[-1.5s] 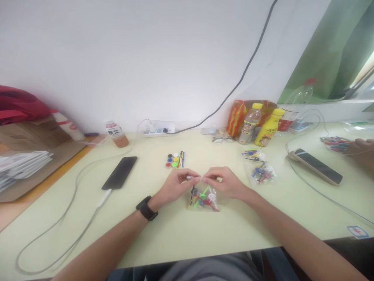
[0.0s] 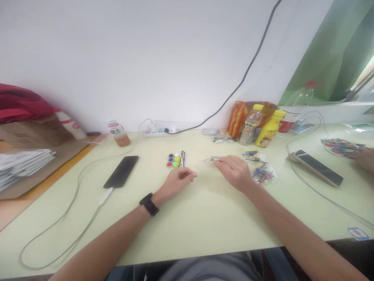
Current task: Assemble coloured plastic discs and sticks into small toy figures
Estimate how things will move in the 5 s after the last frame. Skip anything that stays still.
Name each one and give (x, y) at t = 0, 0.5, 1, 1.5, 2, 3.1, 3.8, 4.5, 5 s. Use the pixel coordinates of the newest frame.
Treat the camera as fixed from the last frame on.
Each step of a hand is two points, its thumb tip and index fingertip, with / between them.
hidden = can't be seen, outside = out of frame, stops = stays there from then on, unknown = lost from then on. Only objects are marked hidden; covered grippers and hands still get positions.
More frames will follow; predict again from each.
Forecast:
clear bag of coloured plastic parts: (214, 161) (223, 157) (236, 151) stops
green plastic disc: (176, 165) (176, 165) (176, 165) hidden hidden (191, 172) (189, 171) (189, 172) (188, 167)
red plastic disc: (169, 165) (169, 165) (169, 165) hidden hidden (183, 176) (183, 176) (182, 176) hidden
yellow plastic stick: (180, 161) (180, 161) (180, 161) (180, 163) (199, 182) (206, 182) hidden hidden hidden
white plastic stick: (182, 161) (182, 161) (187, 170) (193, 180) (200, 191) (199, 193) (199, 193) hidden hidden
red plastic stick: hidden hidden hidden hidden hidden (201, 184) (205, 177) (211, 169) (211, 169)
blue plastic stick: (183, 160) (183, 160) (183, 160) (183, 160) (206, 190) stops
black plastic stick: (185, 158) (185, 158) (185, 158) (185, 158) hidden (211, 179) hidden hidden (220, 169)
left hand: (196, 174)/(195, 179) (197, 176)/(196, 182) (193, 173)/(194, 174) (187, 172)/(185, 158) (197, 183)/(207, 176) (192, 175)/(195, 171) (198, 184)/(198, 184) (189, 175)/(191, 172) (189, 170)/(190, 165)
right hand: (219, 166)/(214, 168) (215, 167)/(215, 171) (221, 164)/(222, 156) (210, 174)/(207, 165) (208, 181)/(202, 172) (210, 180)/(204, 175) (212, 177)/(205, 176) (210, 183)/(210, 186) (202, 192)/(203, 193)

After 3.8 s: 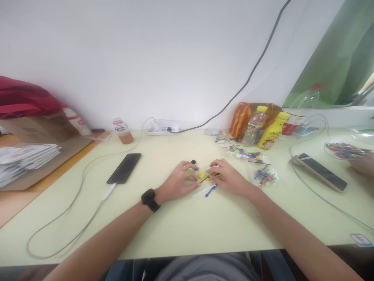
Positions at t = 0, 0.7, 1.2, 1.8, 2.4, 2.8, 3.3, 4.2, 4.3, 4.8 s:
green plastic disc: (191, 170) (191, 171) (190, 166) (195, 174) (200, 181) (201, 181) (201, 186) (201, 173) (200, 173) (195, 167)
green plastic stick: (204, 180) (200, 185) (196, 189) (203, 181) (196, 183) (195, 184) (200, 186) (202, 179) (200, 175) (195, 168)
red plastic stick: (207, 176) (213, 168) stops
left hand: (199, 183)/(199, 183) (190, 174)/(192, 172) (190, 169)/(192, 164) (201, 180)/(199, 174) (206, 188)/(210, 181) (205, 186)/(208, 182) (202, 190)/(203, 189) (199, 177)/(198, 174) (199, 177)/(197, 173) (193, 169)/(192, 167)
right hand: (213, 177)/(207, 176) (211, 182)/(211, 185) (203, 191)/(204, 192) (209, 180)/(212, 181) (204, 184)/(205, 187) (204, 186)/(207, 188) (207, 188)/(211, 191) (211, 171)/(214, 185) (215, 168)/(224, 191) (217, 160)/(221, 176)

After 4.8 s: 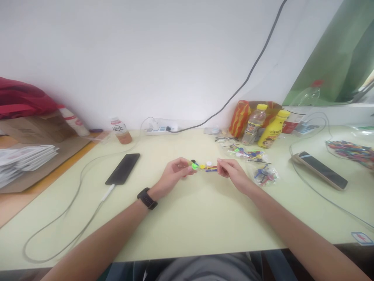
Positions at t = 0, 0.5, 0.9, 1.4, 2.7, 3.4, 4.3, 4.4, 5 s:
green plastic disc: (195, 166) (182, 154) (177, 153) (178, 154) (178, 154) (179, 155) (182, 159) (181, 162) (180, 163)
green plastic stick: (195, 168) (183, 156) (177, 155) (178, 155) (178, 156) (179, 157) (181, 162) (182, 165) (180, 161)
white plastic stick: hidden (199, 171) (199, 171) (199, 171) (199, 171) (208, 177) hidden hidden hidden
red plastic stick: (212, 167) (212, 167) (212, 167) (212, 167) (213, 168) (211, 171) (224, 164) stops
blue plastic stick: (211, 170) (211, 170) (211, 170) (211, 170) (211, 170) hidden (236, 174) stops
black plastic stick: (222, 168) (222, 168) (222, 168) (223, 169) hidden hidden hidden (235, 164) (235, 164)
left hand: (193, 169)/(192, 167) (179, 155)/(180, 152) (176, 154)/(176, 152) (176, 156)/(176, 153) (176, 155)/(177, 153) (176, 156)/(177, 153) (180, 159)/(180, 158) (180, 161)/(181, 160) (184, 166)/(180, 171)
right hand: (217, 159)/(221, 175) (216, 161)/(219, 172) (219, 168)/(217, 170) (219, 169)/(218, 171) (220, 170)/(217, 172) (222, 174)/(218, 176) (221, 166)/(220, 165) (219, 166)/(218, 168) (216, 167)/(212, 168)

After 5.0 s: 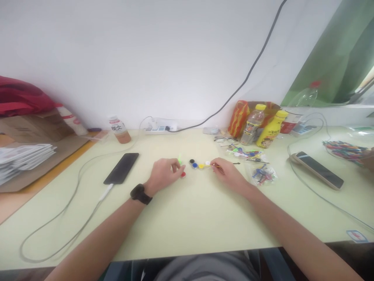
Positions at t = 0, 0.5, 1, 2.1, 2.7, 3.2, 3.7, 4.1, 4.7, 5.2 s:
yellow plastic disc: (201, 166) (202, 168) (199, 187) (200, 179) (200, 181) (202, 180) (201, 174) stops
red plastic disc: (183, 174) (190, 173) (202, 169) stops
yellow plastic stick: hidden (215, 166) (206, 182) (194, 182) (198, 181) (200, 185) (201, 181) stops
left hand: (183, 166)/(179, 171) (191, 177)/(192, 176) (201, 193)/(205, 174) (204, 185)/(206, 179) (201, 183)/(200, 181) (202, 183)/(204, 180) (199, 179)/(199, 173) stops
right hand: (214, 167)/(211, 168) (215, 170)/(213, 171) (214, 179)/(212, 183) (205, 182)/(205, 183) (205, 181)/(207, 185) (208, 170)/(206, 168) (213, 168)/(218, 146) (211, 170)/(211, 179) (205, 176)/(211, 183) (206, 174)/(210, 181)

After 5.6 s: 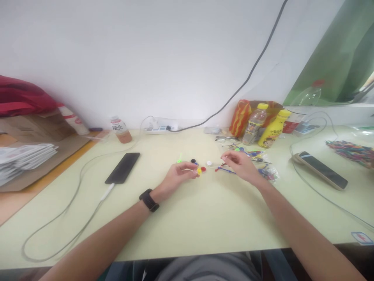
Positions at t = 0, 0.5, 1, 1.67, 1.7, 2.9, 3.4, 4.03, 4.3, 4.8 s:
yellow plastic disc: (199, 171) (198, 170) (198, 170) (198, 170) (198, 170) (196, 169) (196, 168) (182, 156) (171, 149) (172, 156)
white plastic disc: (209, 163) (209, 163) (209, 163) (209, 163) (209, 163) (209, 164) (211, 171) (210, 176) stops
yellow plastic stick: (199, 173) (198, 171) (198, 171) (198, 171) (198, 171) (196, 171) (196, 170) (181, 158) (169, 150) (171, 158)
left hand: (197, 173)/(198, 169) (197, 171)/(197, 169) (196, 170)/(196, 168) (195, 170)/(196, 168) (195, 170)/(196, 168) (195, 170)/(196, 167) (194, 168)/(195, 166) (180, 155)/(181, 153) (167, 149)/(169, 148) (177, 160)/(174, 157)
right hand: (222, 159)/(222, 163) (233, 173)/(231, 173) (235, 172)/(232, 171) (225, 165)/(222, 164) (225, 166)/(222, 163) (220, 168)/(214, 165) (221, 172)/(217, 170) (222, 174)/(218, 173) stops

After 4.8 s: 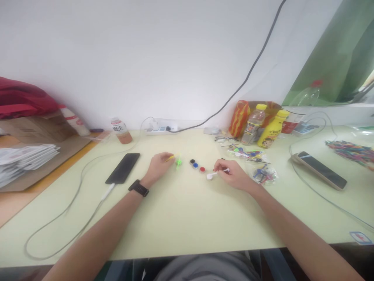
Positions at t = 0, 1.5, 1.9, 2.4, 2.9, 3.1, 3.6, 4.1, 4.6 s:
yellow plastic disc: (172, 157) (182, 167) stops
white plastic disc: (209, 176) (202, 186) (203, 187) (201, 186) (201, 187) (202, 187) (203, 189) (206, 194) (205, 195)
yellow plastic stick: (171, 158) (180, 167) stops
white plastic stick: (219, 172) (204, 183) (202, 185) (201, 184) (201, 186) (202, 186) (203, 189) (206, 196) (208, 198)
left hand: (177, 160)/(174, 157) (201, 186)/(204, 184) (199, 187)/(201, 189) (197, 187)/(201, 189) (196, 192)/(201, 190) (196, 193)/(202, 190) (195, 182)/(200, 178) (197, 183)/(203, 179) (202, 191)/(204, 187)
right hand: (222, 173)/(218, 174) (205, 186)/(208, 181) (204, 188)/(208, 187) (204, 187)/(205, 188) (207, 187)/(206, 189) (208, 186)/(206, 188) (208, 179)/(219, 197) (209, 185)/(212, 185) (204, 189)/(203, 192)

